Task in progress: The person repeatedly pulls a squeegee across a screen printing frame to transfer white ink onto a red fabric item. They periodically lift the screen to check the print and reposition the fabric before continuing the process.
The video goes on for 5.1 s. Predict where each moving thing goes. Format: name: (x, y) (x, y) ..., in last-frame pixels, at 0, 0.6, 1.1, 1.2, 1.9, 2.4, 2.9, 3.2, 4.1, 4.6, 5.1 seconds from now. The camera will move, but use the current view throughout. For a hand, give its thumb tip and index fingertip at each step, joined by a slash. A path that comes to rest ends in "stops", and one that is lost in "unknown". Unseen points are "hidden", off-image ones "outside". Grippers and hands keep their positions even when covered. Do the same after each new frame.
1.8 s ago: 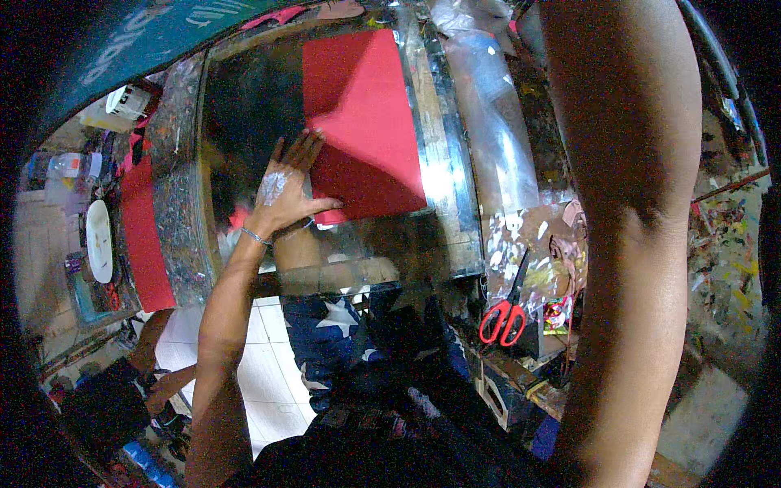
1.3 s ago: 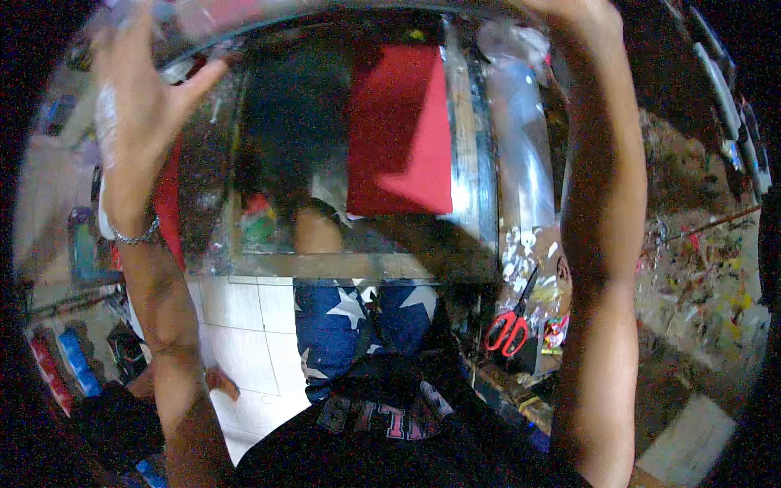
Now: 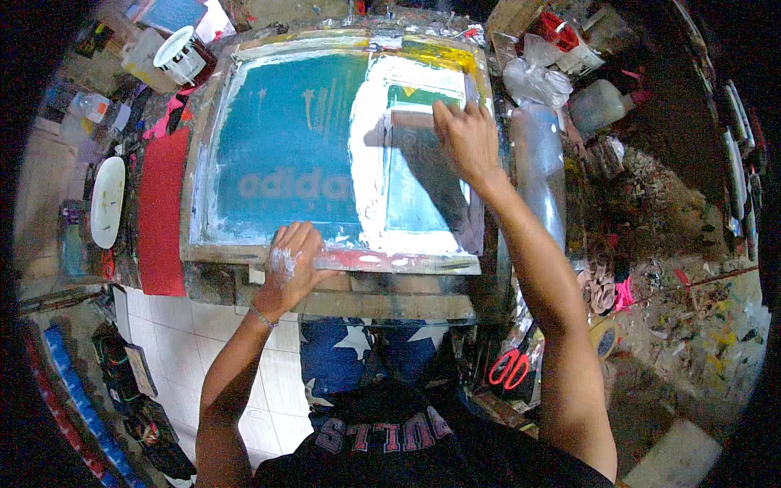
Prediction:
wooden squeegee: (427, 120) (422, 151) (428, 61) (427, 68) (438, 200) (428, 191) (403, 73) (403, 194) (426, 234) (424, 68) (420, 204)
right hand: (441, 124)/(442, 115) (437, 152)/(430, 141) (440, 72)/(438, 64) (437, 69)/(436, 61) (455, 213)/(456, 203) (450, 188)/(449, 179) (412, 87)/(413, 68) (421, 182)/(408, 172) (446, 237)/(447, 224) (437, 75)/(432, 67) (437, 198)/(431, 189)

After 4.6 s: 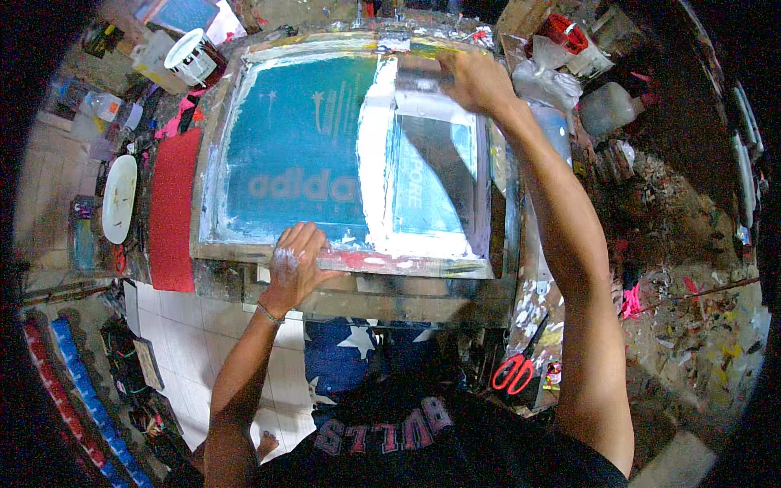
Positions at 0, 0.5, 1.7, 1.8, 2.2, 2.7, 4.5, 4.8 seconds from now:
screen printing frame with teal mesh: (350, 151) (352, 151) hidden hidden outside outside hidden hidden
wooden squeegee: (432, 71) (427, 207) hidden hidden hidden hidden hidden hidden
red fabric bag: hidden hidden (427, 169) (426, 168) (441, 155) (241, 182) hidden hidden
red fabric bag: hidden hidden hidden hidden hidden (422, 178) (438, 172) (436, 174)
left hand: (339, 270)/(320, 246) (339, 267)/(321, 241) (401, 102)/(403, 85) (402, 105)/(404, 93) (408, 94)/(404, 80) (176, 160)/(170, 146) (390, 234)/(389, 159) (385, 234)/(388, 159)
right hand: (444, 78)/(440, 69) (444, 201)/(438, 192) unknown

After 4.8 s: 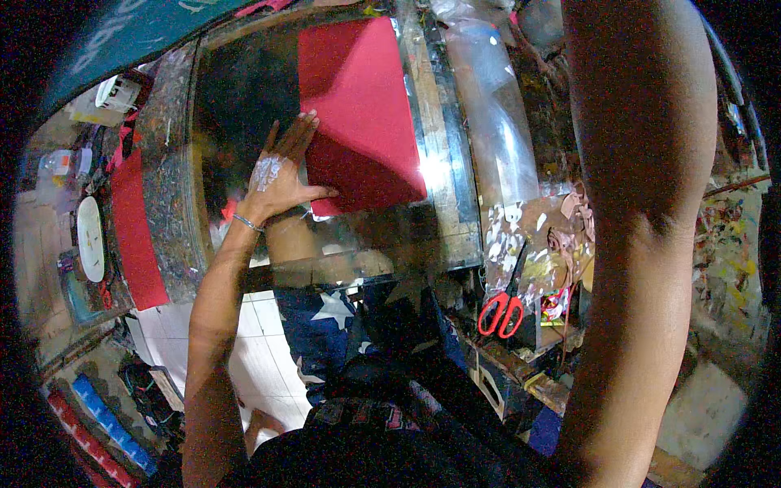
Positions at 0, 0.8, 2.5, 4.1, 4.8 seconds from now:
screen printing frame with teal mesh: hidden (232, 10) (275, 128) outside outside
red fabric bag: (360, 117) (340, 118) hidden (347, 107) (145, 241)

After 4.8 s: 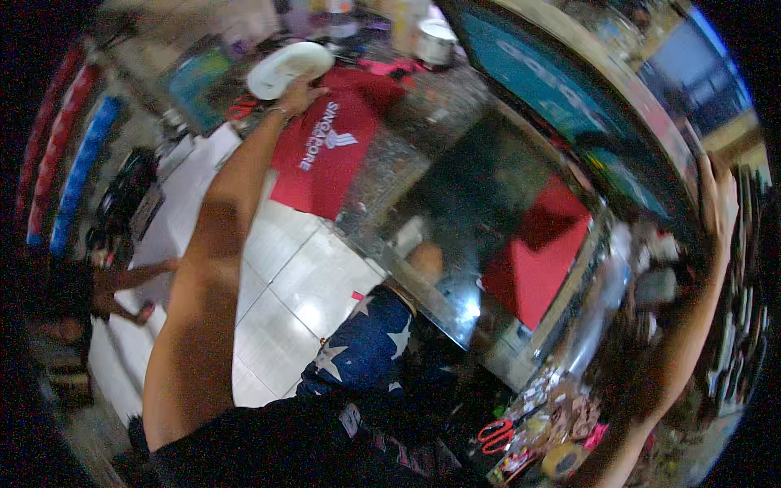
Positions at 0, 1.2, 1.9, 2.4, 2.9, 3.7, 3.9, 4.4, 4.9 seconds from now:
screen printing frame with teal mesh: (580, 110) hidden hidden (540, 205) (496, 202) (494, 197) (491, 195) (492, 197) (500, 198)
wooden squeegee: hidden hidden hidden (553, 268) (531, 258) (550, 242) (575, 180) (517, 224) (526, 275)
red fabric bag: (330, 140) (355, 155) (355, 155) hidden hidden hidden hidden hidden hidden
left hand: (326, 81)/(321, 64) (470, 280)/(497, 232) (469, 278)/(501, 230) (457, 243)/(482, 210) (447, 286)/(451, 247) (446, 289)/(448, 253) (445, 289)/(447, 254) (446, 289)/(446, 254) (449, 283)/(445, 249)

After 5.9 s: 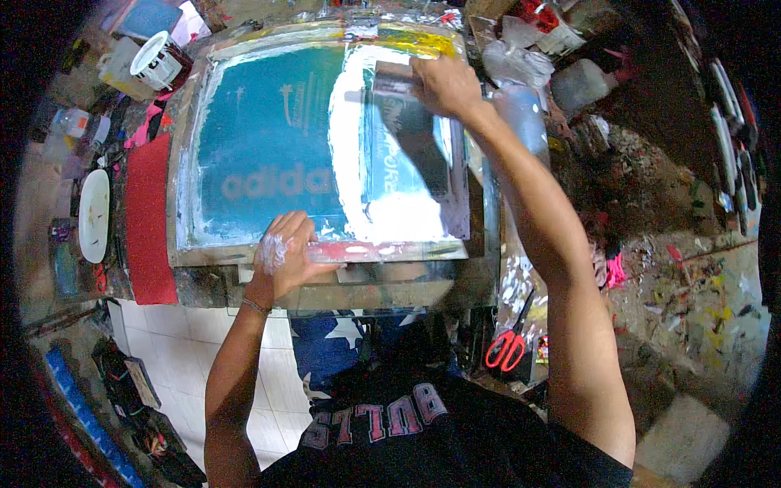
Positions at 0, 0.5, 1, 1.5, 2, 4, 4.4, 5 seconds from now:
screen printing frame with teal mesh: (320, 146) (317, 142) (314, 141) (316, 142) (317, 143) hidden outside outside
wooden squeegee: (408, 78) (411, 184) (407, 180) (404, 175) (397, 54) hidden hidden hidden
red fabric bag: hidden hidden hidden hidden hidden (399, 154) (401, 143) (187, 239)
left hand: (334, 263)/(307, 239) (340, 254)/(309, 230) (340, 255)/(308, 230) (338, 261)/(309, 234) (335, 265)/(306, 241) (370, 93)/(372, 77) (343, 98)/(344, 82) (147, 196)/(116, 187)
right hand: (418, 82)/(418, 74) (427, 190)/(430, 180) (419, 187)/(421, 175) (417, 178)/(413, 166) (407, 64)/(408, 53) unknown

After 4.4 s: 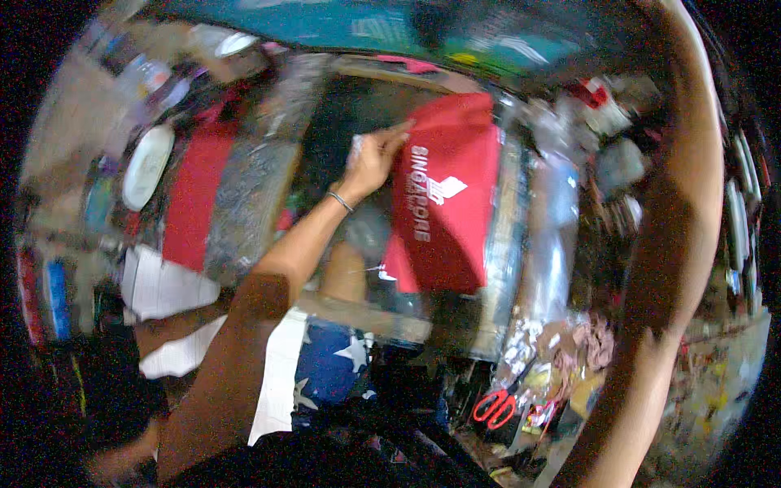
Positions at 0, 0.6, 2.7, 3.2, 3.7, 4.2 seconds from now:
screen printing frame with teal mesh: (409, 27) (414, 29) hidden hidden hidden (372, 170)
red fabric bag: (444, 192) (226, 222) hidden hidden hidden hidden
red fabric bag: hidden (435, 208) (451, 205) (450, 203) (465, 211) hidden
left hand: (401, 138)/(405, 124) (202, 170)/(176, 151) (391, 252)/(394, 187) (393, 256)/(400, 193) (396, 203)/(360, 114) (341, 277)/(335, 250)

